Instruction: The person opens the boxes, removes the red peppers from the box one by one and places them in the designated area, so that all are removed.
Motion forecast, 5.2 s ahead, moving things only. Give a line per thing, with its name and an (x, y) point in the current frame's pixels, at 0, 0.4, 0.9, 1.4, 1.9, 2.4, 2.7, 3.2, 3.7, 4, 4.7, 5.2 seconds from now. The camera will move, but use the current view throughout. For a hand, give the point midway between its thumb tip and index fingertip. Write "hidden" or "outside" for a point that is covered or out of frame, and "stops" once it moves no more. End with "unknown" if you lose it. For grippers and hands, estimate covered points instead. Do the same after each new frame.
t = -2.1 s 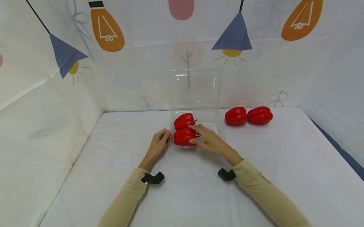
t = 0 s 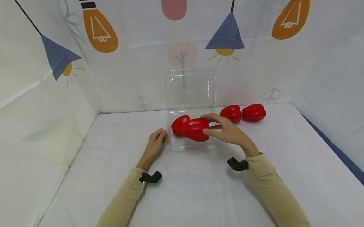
red bell pepper: (197, 130) (203, 126) (209, 124) (213, 123) (214, 124) (220, 122) (222, 121) (228, 119) (233, 120) (234, 120) (235, 125) (235, 126)
right hand: (203, 126) (211, 123) (217, 121) (221, 120) (223, 120) (227, 118) (230, 117) (236, 116) (241, 117) (242, 118) (243, 122) (242, 123)

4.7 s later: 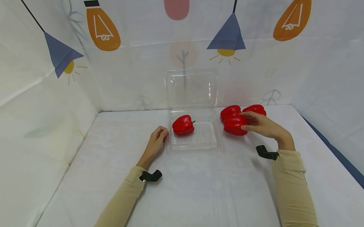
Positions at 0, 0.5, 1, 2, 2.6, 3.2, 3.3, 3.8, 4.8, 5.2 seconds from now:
red bell pepper: (235, 125) (236, 127) (236, 127) (235, 127) (236, 130) (231, 137) (231, 137) (232, 131) stops
right hand: (243, 122) (243, 124) (242, 123) (243, 121) (241, 119) (235, 132) (234, 132) (238, 127) (231, 120) (220, 122)

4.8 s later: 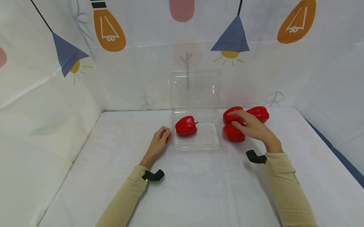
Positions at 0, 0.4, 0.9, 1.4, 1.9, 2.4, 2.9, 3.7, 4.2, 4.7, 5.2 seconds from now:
red bell pepper: (186, 126) (186, 126) (186, 126) (186, 126) (187, 128) (188, 128) (201, 127) (235, 118) (251, 118) (261, 118) (267, 121)
clear plastic clamshell box: (196, 117) (196, 117) (196, 117) (196, 117) (196, 117) (196, 117) (196, 117) (195, 123) (195, 125) (196, 128) (195, 130)
left hand: (170, 134) (170, 133) (170, 134) (171, 135) (171, 135) (171, 135) (171, 136) (169, 140) (168, 143) (168, 145) (167, 147)
right hand: (233, 121) (223, 123) (210, 128) (195, 129) (187, 128) (188, 128) (203, 126) (239, 119) (257, 118) (269, 119) (273, 120)

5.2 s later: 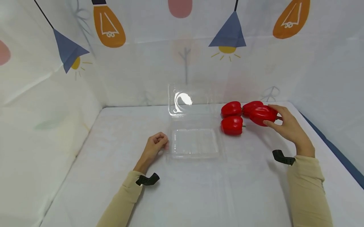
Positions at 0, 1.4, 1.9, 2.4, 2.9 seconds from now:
red bell pepper: (263, 115) (263, 121) (261, 122) stops
clear plastic clamshell box: (194, 124) (196, 134) stops
left hand: (167, 141) (167, 149) stops
right hand: (269, 114) (269, 119) (267, 120) stops

